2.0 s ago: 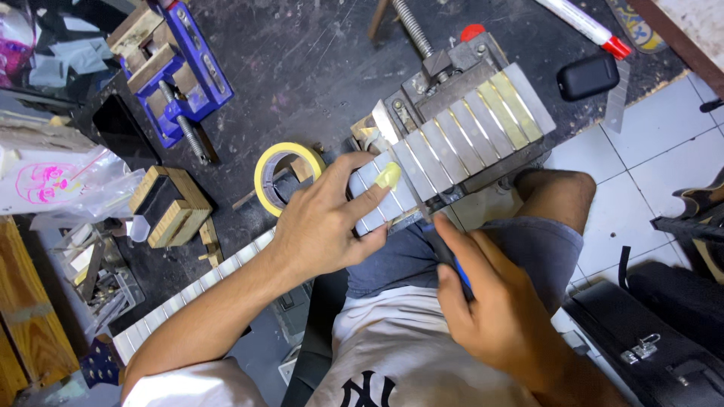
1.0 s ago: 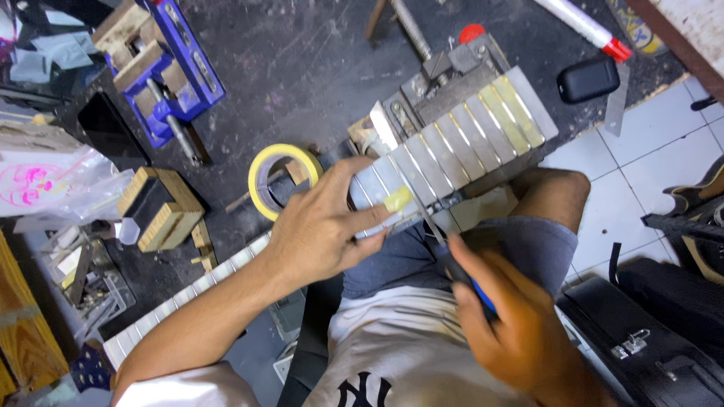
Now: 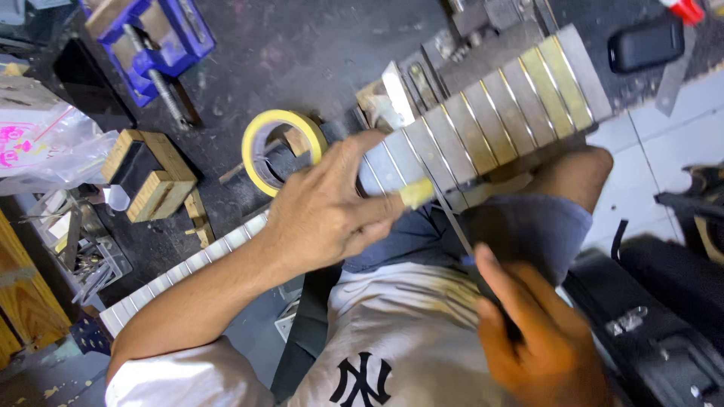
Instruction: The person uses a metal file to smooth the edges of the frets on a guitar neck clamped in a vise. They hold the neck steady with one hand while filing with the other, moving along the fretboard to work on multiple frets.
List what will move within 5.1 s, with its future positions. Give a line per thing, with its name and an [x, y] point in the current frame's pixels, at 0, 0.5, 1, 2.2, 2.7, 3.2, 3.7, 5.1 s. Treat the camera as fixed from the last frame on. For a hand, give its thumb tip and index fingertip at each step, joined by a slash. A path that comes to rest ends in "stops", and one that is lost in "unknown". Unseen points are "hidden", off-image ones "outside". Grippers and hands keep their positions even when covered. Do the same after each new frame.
metal file with black and blue handle: [464, 246] [459, 247] [468, 230] [461, 217] [450, 229] [444, 206] [445, 205] [471, 261]
left hand: [399, 216]/[396, 203] [397, 213]/[396, 193] [400, 216]/[405, 205] [400, 214]/[401, 208] [396, 209]/[410, 199] [398, 208]/[399, 184] [399, 214]/[401, 201] [398, 213]/[399, 202]
right hand: [488, 293]/[480, 246] [486, 293]/[477, 246] [497, 284]/[490, 236] [485, 272]/[483, 223] [473, 282]/[469, 242] [474, 268]/[468, 216] [476, 266]/[470, 213] [493, 306]/[487, 257]

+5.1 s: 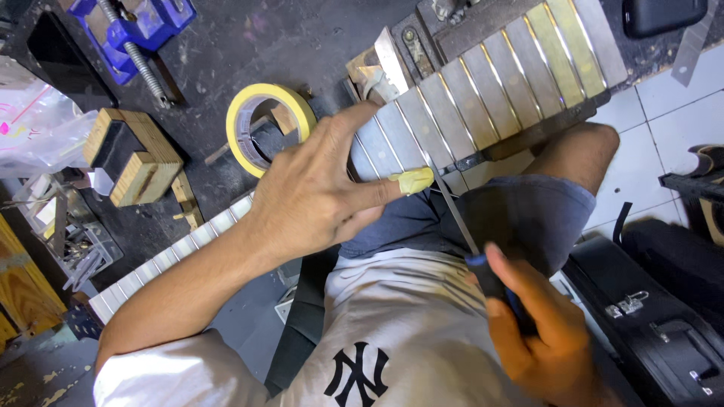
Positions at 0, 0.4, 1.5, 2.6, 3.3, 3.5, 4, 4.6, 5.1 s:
metal file with black and blue handle: [471, 245] [472, 206] [452, 224] [436, 195] [446, 212] [437, 191] [432, 180] [449, 220] [439, 193]
left hand: [393, 194]/[394, 184] [392, 196]/[392, 176] [392, 198]/[401, 155] [394, 194]/[393, 161] [394, 195]/[401, 151] [392, 200]/[404, 150] [388, 194]/[394, 151] stops
right hand: [494, 292]/[489, 241] [493, 273]/[490, 219] [468, 278]/[470, 231] [456, 256]/[452, 204] [464, 276]/[462, 225] [453, 256]/[449, 207] [446, 245]/[444, 194] [463, 277]/[463, 227] [451, 251]/[453, 202]

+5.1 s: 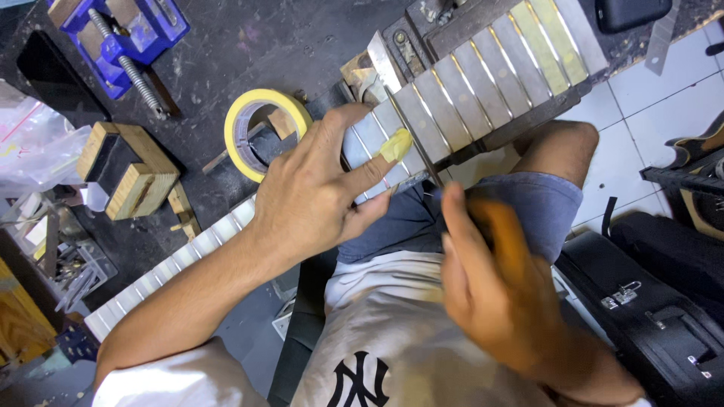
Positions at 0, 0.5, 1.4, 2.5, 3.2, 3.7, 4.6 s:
metal file with black and blue handle: [438, 184] [460, 220] [447, 201] [428, 170] [494, 165] [471, 203] [471, 225]
left hand: [393, 188]/[391, 149] [388, 187]/[392, 148] [392, 188]/[393, 157] [390, 186]/[394, 131] [385, 185]/[408, 145] [394, 187]/[384, 126] [384, 185]/[393, 165]
right hand: [453, 240]/[452, 191] [480, 274]/[472, 234] [468, 252]/[460, 212] [457, 252]/[436, 190] [497, 235]/[508, 178] [508, 260]/[500, 208] [503, 279]/[492, 233]

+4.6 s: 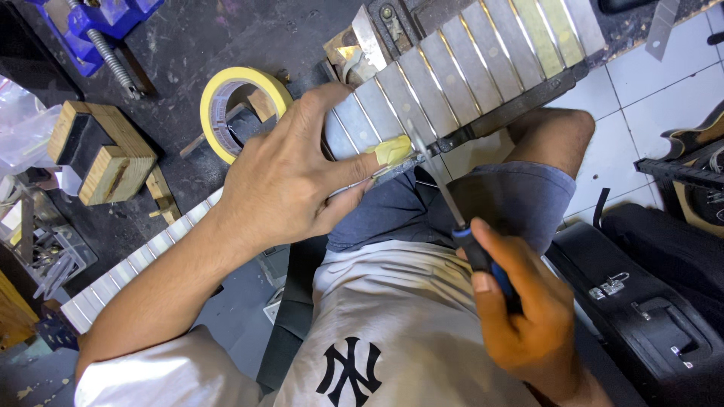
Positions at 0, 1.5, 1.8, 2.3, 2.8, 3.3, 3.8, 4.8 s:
metal file with black and blue handle: [457, 218] [461, 231] [436, 176] [430, 167] [457, 227] [443, 214] [439, 200] [453, 224]
right hand: [488, 275]/[479, 227] [479, 275]/[471, 232] [460, 234]/[451, 181] [463, 220]/[450, 164] [483, 276]/[471, 224] [463, 261]/[457, 217] [454, 252]/[456, 212] [467, 274]/[472, 228]

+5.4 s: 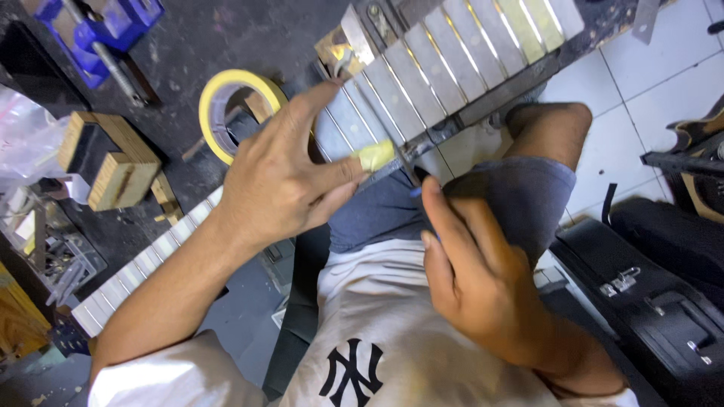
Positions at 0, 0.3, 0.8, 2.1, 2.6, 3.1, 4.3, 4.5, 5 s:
metal file with black and blue handle: [413, 180] [428, 196] [415, 188] [411, 166] [438, 202] [451, 187] [416, 158] [464, 221] [461, 219]
left hand: [365, 169]/[363, 150] [366, 166]/[361, 157] [370, 167]/[363, 157] [367, 169]/[364, 147] [363, 164]/[373, 142] [369, 165]/[370, 158] [365, 164]/[379, 146] [369, 161]/[378, 145] [365, 159]/[383, 149]
right hand: [434, 235]/[434, 186] [446, 251]/[449, 204] [435, 238]/[434, 193] [431, 235]/[430, 180] [452, 250]/[454, 199] [486, 242]/[479, 182] [452, 219]/[438, 165] [497, 263]/[481, 215] [496, 264]/[479, 212]

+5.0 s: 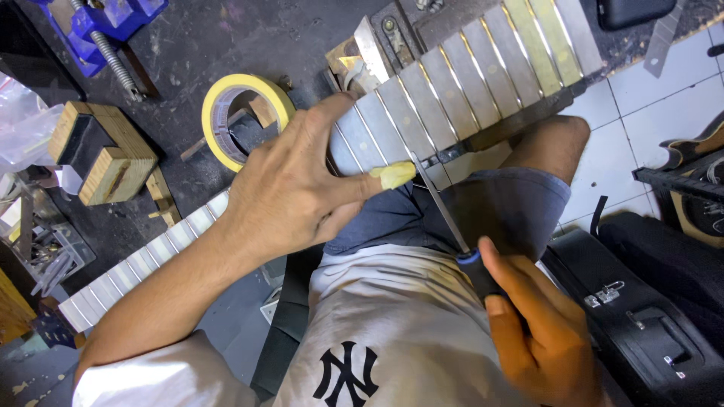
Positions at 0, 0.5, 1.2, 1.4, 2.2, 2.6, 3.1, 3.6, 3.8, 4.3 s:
metal file with black and blue handle: [462, 244] [474, 205] [452, 234] [443, 230] [437, 214] [512, 221] [479, 219] [453, 179] [474, 222] [464, 196]
left hand: [370, 180]/[389, 172] [368, 182]/[378, 162] [380, 207]/[366, 189] [366, 186]/[374, 183] [360, 179]/[390, 168] [361, 183]/[397, 169] [390, 173]/[400, 173] [389, 167]/[422, 154] [382, 162]/[393, 138] [392, 171]/[400, 114]
right hand: [494, 292]/[480, 239] [501, 258]/[491, 205] [475, 291]/[479, 242] [460, 285]/[465, 245] [459, 271]/[452, 232] [523, 283]/[540, 234] [514, 278]/[506, 232] [491, 243]/[481, 188] [513, 281]/[501, 228] [499, 256]/[488, 197]

